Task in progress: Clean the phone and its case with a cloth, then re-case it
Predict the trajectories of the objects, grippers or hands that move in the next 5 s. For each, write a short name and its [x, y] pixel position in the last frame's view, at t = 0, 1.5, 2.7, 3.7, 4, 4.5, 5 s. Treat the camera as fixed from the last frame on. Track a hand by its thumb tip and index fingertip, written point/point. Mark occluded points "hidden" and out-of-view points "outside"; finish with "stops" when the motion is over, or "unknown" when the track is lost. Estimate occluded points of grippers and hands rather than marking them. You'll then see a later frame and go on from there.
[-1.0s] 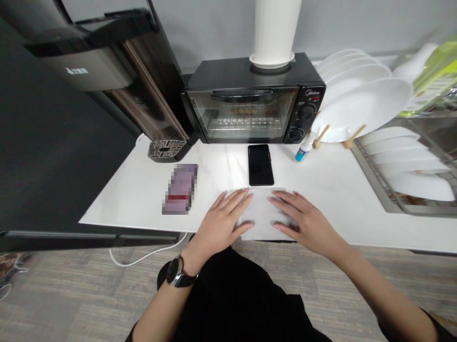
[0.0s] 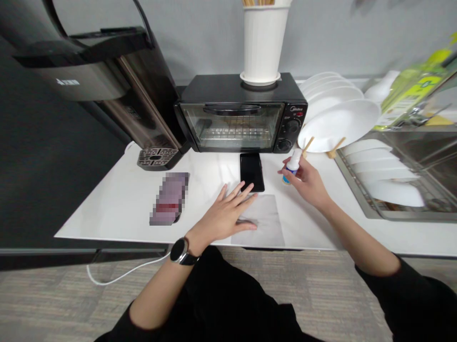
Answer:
small white and blue spray bottle: [291, 167] [285, 220] hidden [324, 167] stops
left hand: [258, 231]/[260, 195] [219, 206]/[213, 221] [272, 269]/[245, 265] [249, 237]/[248, 208] [245, 241]/[246, 210] [261, 177]/[240, 171] [245, 183]/[249, 160]
right hand: [282, 172]/[283, 166] [281, 226]/[268, 204] [277, 260]/[253, 250] [307, 178]/[338, 147] [304, 203]/[302, 195] [265, 175]/[260, 177] [265, 157]/[263, 155]

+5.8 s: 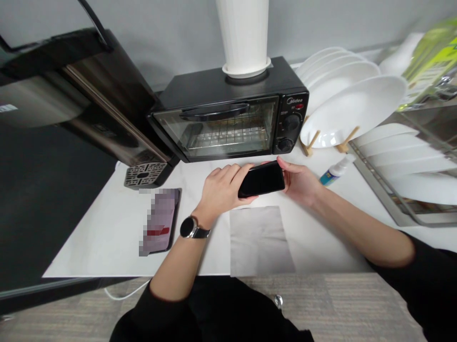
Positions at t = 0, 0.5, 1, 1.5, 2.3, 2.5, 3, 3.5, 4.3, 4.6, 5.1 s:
black smartphone: [261, 180] [260, 178] [252, 167] [253, 168] [254, 170] [250, 167] [227, 159] [249, 184] stops
translucent black-rimmed phone case: [261, 180] [260, 178] [253, 167] [253, 168] [259, 173] [265, 175] [279, 182] [282, 186] [263, 189] [249, 207] [209, 248]
left hand: [258, 194]/[251, 166] [258, 192]/[250, 159] [255, 184]/[239, 149] [255, 188]/[240, 149] [257, 187]/[249, 155] [257, 185]/[243, 151] [236, 173]/[225, 143] [254, 196]/[261, 171] [261, 223]/[239, 185] [238, 231]/[224, 205] [189, 261]/[187, 240]
right hand: [273, 157]/[263, 168] [274, 153]/[265, 165] [272, 160]/[265, 167] [278, 159]/[267, 168] [274, 160]/[266, 149] [274, 158]/[267, 151] [306, 148]/[299, 146] [296, 148]/[293, 149] [277, 160]/[273, 159] [263, 178]/[261, 177] [273, 217]/[280, 217]

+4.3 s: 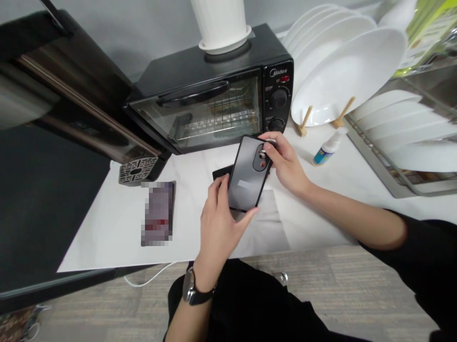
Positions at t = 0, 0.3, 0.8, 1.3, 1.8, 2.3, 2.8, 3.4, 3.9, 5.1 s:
light grey cleaning cloth: [264, 226] [264, 226] [258, 222] [235, 198] [265, 188] [262, 203] [237, 212] [232, 213] [254, 209] [275, 201]
translucent black-rimmed phone case: [249, 174] [236, 192] [205, 236] [242, 213] [247, 213] [247, 216] [257, 208] [258, 212] [245, 217] [249, 217]
left hand: [254, 208]/[228, 173] [230, 218]/[213, 193] [186, 249]/[183, 231] [240, 223]/[225, 192] [247, 231]/[223, 190] [249, 236]/[225, 191] [243, 232]/[225, 191] [241, 231]/[230, 192] [245, 235]/[231, 191] [248, 239]/[229, 191]
right hand: [262, 142]/[261, 142] [248, 162]/[249, 162] [266, 201]/[273, 201] [250, 205]/[257, 206] [272, 227]/[259, 200] [274, 243]/[254, 217] [237, 273]/[225, 233] [226, 271]/[222, 229] [246, 249]/[244, 216] [275, 238]/[273, 211]

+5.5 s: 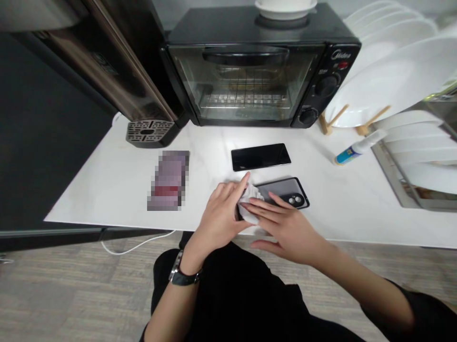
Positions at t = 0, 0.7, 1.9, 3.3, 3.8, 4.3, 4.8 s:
light grey cleaning cloth: [250, 201] [258, 206] [258, 198] [250, 201] [291, 193] [274, 200] [248, 202]
right hand: [249, 248]/[246, 213] [261, 243]/[253, 215] [248, 238]/[252, 199] [231, 245]/[247, 202] [277, 221]/[287, 198] [276, 232]/[271, 207] [231, 250]/[241, 209]

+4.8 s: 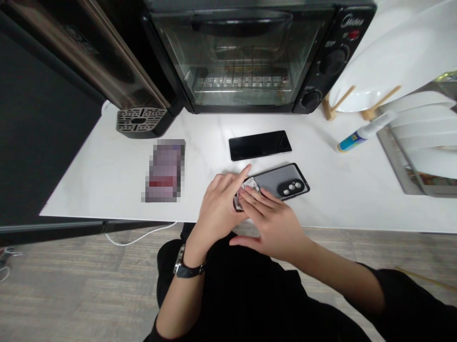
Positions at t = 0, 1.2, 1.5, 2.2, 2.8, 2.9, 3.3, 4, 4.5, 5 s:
light grey cleaning cloth: [247, 191] [291, 179] [250, 190] [249, 194] [248, 192] [258, 199] [286, 184] [287, 183] [249, 196] [247, 184]
translucent black-rimmed phone case: [273, 184] [273, 190] [273, 184] [274, 186] [274, 186] [274, 186] [270, 186] [269, 184] [271, 181] [273, 175]
left hand: [254, 202]/[253, 164] [263, 210]/[260, 165] [251, 201]/[254, 165] [254, 206]/[253, 166] [254, 205]/[252, 167] [257, 210]/[252, 166] [262, 208]/[255, 164] [262, 210]/[255, 163] [256, 205]/[248, 163] [253, 201]/[250, 164]
right hand: [231, 238]/[240, 198] [271, 210]/[285, 177] [228, 238]/[237, 200] [240, 226]/[242, 205] [229, 228]/[240, 198] [256, 225]/[257, 205] [269, 205]/[284, 182] [275, 209]/[290, 182] [241, 234]/[250, 202] [228, 214]/[249, 180]

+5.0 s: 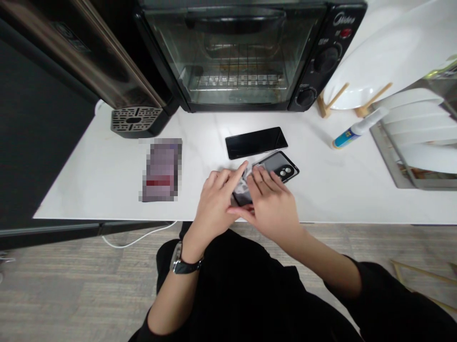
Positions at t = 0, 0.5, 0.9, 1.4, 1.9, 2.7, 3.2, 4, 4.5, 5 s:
light grey cleaning cloth: [244, 182] [274, 170] [269, 167] [275, 165] [256, 174] [276, 177] [263, 177] [247, 185] [276, 169] [245, 181]
translucent black-rimmed phone case: [269, 173] [260, 180] [261, 180] [262, 180] [262, 181] [264, 181] [263, 182] [267, 178] [261, 181] [270, 176]
right hand: [226, 212]/[246, 179] [270, 201]/[279, 168] [259, 201]/[272, 166] [259, 202]/[274, 167] [252, 208]/[255, 177] [273, 218]/[267, 186] [271, 200]/[263, 176] [250, 200]/[247, 179] [279, 172]/[281, 167] [236, 208]/[248, 178]

